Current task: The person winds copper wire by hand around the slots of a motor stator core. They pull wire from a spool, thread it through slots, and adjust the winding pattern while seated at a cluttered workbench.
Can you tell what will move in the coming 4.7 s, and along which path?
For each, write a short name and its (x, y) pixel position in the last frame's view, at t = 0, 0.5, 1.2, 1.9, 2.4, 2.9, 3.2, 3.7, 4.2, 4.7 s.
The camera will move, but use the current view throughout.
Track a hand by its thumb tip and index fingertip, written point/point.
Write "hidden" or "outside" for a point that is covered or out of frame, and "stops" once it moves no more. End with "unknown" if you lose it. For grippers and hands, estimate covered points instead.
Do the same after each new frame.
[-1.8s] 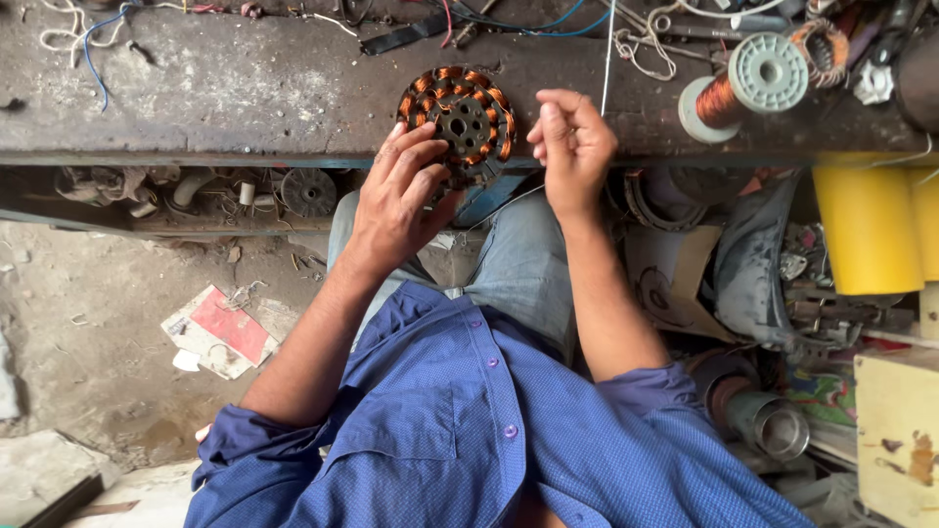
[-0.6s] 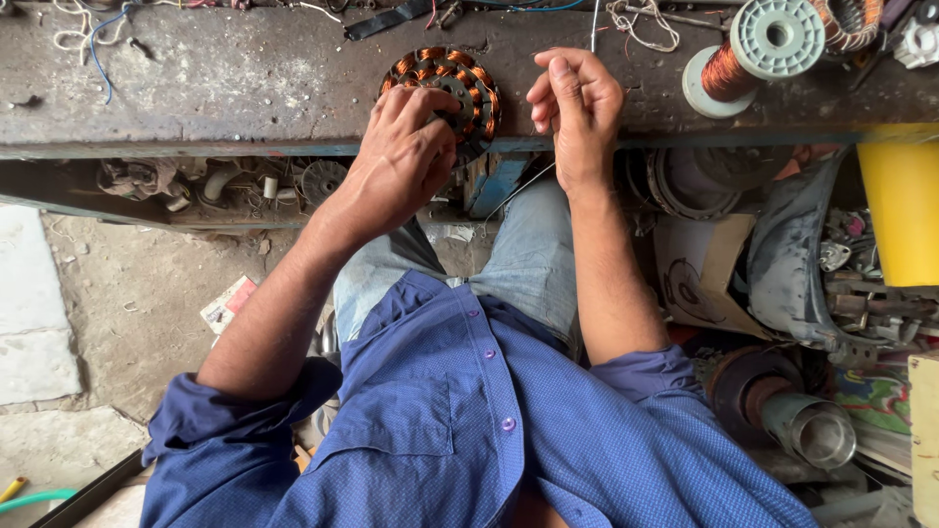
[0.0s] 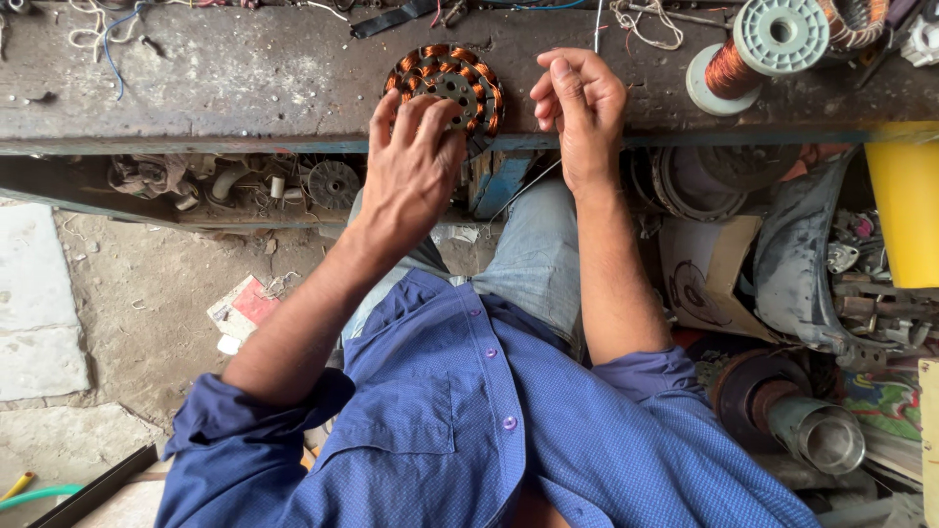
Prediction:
left hand: (449, 154)/(453, 134) (437, 160)/(435, 153) (448, 148)/(444, 145) (443, 158)/(444, 144) (424, 141)/(420, 134) (426, 156)/(429, 149) (426, 148)/(426, 153) (406, 102)/(404, 101) (380, 80)/(374, 88) (380, 85)/(371, 89)
right hand: (558, 62)/(541, 61) (557, 65)/(539, 64) (554, 63)/(537, 63) (536, 70)/(526, 65) (530, 76)/(523, 66) (527, 76)/(520, 68) (526, 76)/(519, 69) (562, 58)/(537, 70) (595, 40)/(564, 75) (534, 75)/(522, 78)

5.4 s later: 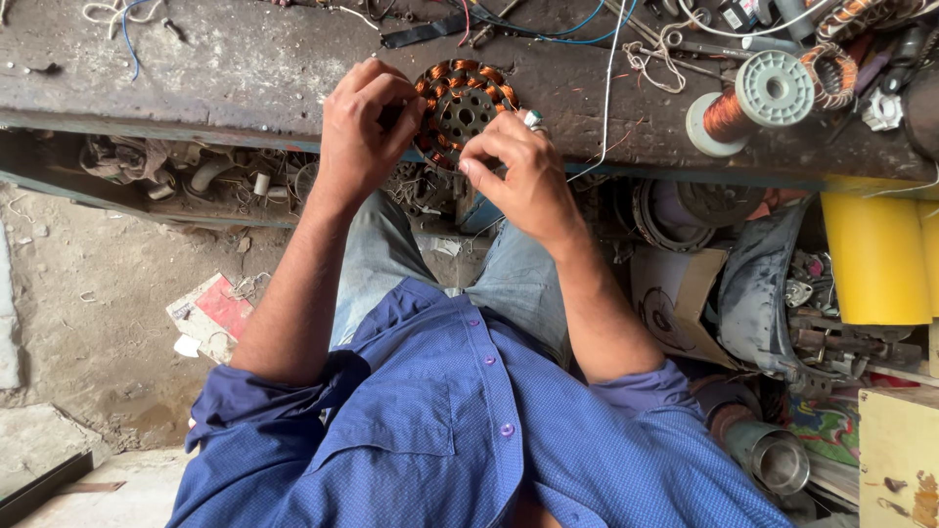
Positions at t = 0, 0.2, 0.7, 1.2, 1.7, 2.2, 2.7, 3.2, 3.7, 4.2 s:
round stator core with copper windings: (464, 114) (465, 114) (467, 116) (458, 113) (450, 114) (463, 93) (464, 102) (464, 106) (465, 104) (462, 96)
left hand: (420, 101)/(407, 103) (420, 100)/(409, 100) (424, 101)/(411, 102) (429, 124)/(412, 105) (443, 142)/(422, 123) (457, 176)/(463, 162) (446, 171)/(445, 161) (455, 171)/(463, 148) (461, 166)/(463, 151) (457, 171)/(455, 165)
right hand: (461, 166)/(468, 160) (466, 174)/(472, 165) (468, 164)/(476, 161) (459, 162)/(463, 158) (542, 135)/(542, 135) (554, 102)/(558, 102) (553, 107)/(556, 111) (548, 110)/(551, 114) (546, 109)/(551, 113) (546, 117)/(548, 121)

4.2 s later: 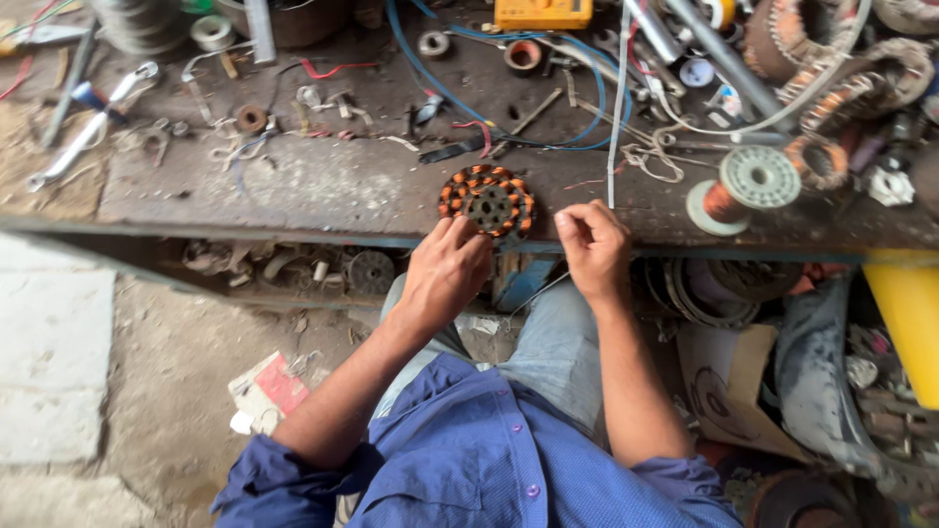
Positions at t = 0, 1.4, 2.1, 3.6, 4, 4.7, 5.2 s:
round stator core with copper windings: (486, 205) (462, 214) (484, 210) (490, 210) (493, 206) (518, 202) (516, 206)
left hand: (485, 262)/(483, 257) (383, 239)/(403, 183) (479, 266)/(447, 160) (475, 264)/(449, 180) (479, 259)/(450, 179) (496, 249)/(476, 178) (532, 246)/(536, 237)
right hand: (562, 215)/(565, 218) (549, 212)/(556, 212) (558, 210)/(565, 214) (498, 251)/(499, 239) (501, 241)/(505, 232) (566, 188)/(576, 199) (568, 192)/(576, 200)

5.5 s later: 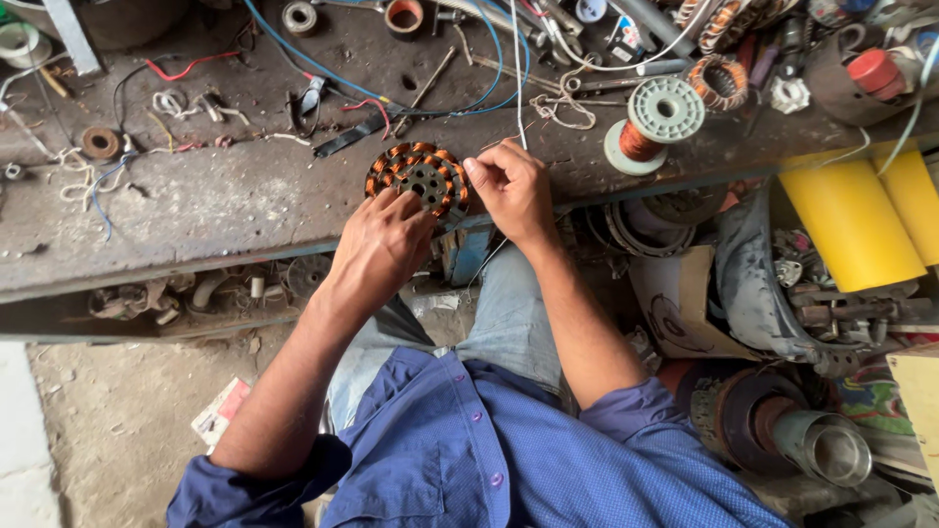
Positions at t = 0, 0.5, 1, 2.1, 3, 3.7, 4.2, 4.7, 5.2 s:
left hand: (427, 240)/(426, 229) (429, 231)/(423, 225) (424, 228)/(420, 219) (420, 239)/(417, 220) (263, 185)/(231, 179) (257, 187)/(246, 211) (256, 183)/(244, 205) (256, 183)/(235, 211) outside
right hand: (468, 162)/(480, 168) (493, 153)/(489, 152) (487, 157)/(486, 160) (479, 165)/(480, 165) (473, 166)/(480, 172) (461, 185)/(470, 191) (455, 178)/(466, 188) (465, 184)/(469, 193) outside

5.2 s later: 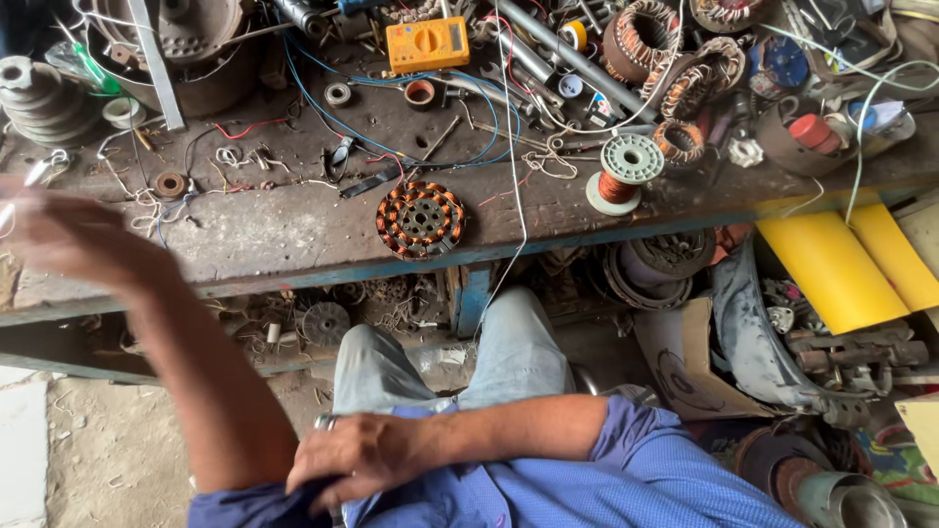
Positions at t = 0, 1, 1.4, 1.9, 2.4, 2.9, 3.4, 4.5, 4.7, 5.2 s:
round stator core with copper windings: (421, 220) (421, 220) (421, 220) (421, 220) (424, 202) stops
left hand: (41, 200)/(48, 203) (87, 308)/(67, 305) (383, 303)/(369, 319) (428, 239)/(420, 215) (427, 232)/(425, 223) (433, 233)/(429, 230) (435, 230)/(433, 228) (438, 231)/(433, 227) (434, 231)/(428, 227) (432, 243)/(412, 181)
right hand: (320, 514)/(298, 489) (345, 507)/(347, 503) (486, 236)/(485, 247) (470, 179)/(489, 195) (467, 182)/(493, 200) (474, 182)/(489, 195) (475, 181)/(498, 197) stops

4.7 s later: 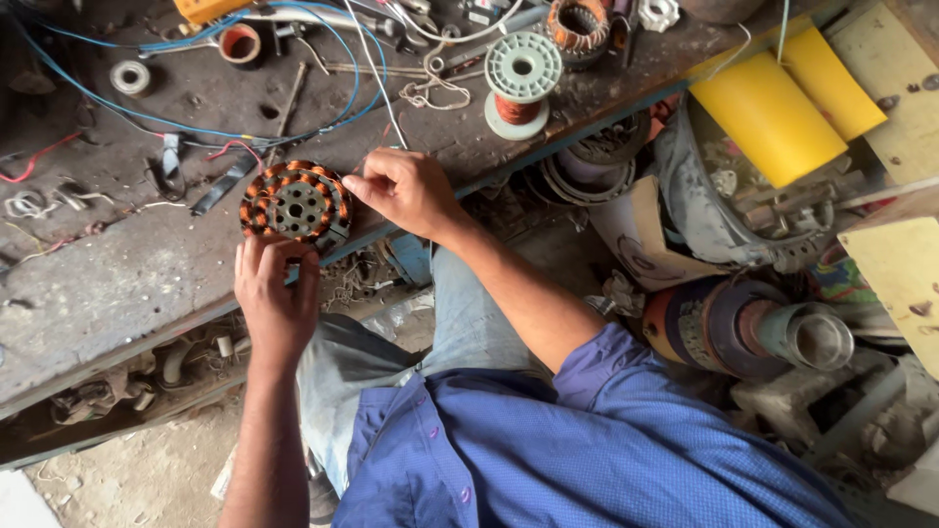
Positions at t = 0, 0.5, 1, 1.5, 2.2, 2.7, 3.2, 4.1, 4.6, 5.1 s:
round stator core with copper windings: (296, 210) (302, 214) (276, 150) (295, 139) (291, 150) (293, 143) (292, 139) (296, 143) stops
left hand: (316, 253)/(306, 252) (322, 265)/(262, 203) (267, 158)/(231, 133) (245, 96)/(219, 124) (217, 95)/(223, 134) (223, 100)/(222, 131) (226, 102)/(222, 127) (241, 115)/(227, 130) (242, 122)/(224, 138) (255, 131)/(234, 137)
right hand: (350, 182)/(384, 189) (349, 184)/(381, 190) (336, 180)/(371, 187) (361, 170)/(388, 187) (247, 85)/(258, 82) (257, 82)/(254, 83) (257, 74)/(255, 62) (245, 78)/(269, 94) (249, 88)/(263, 99) (264, 112)/(285, 115)

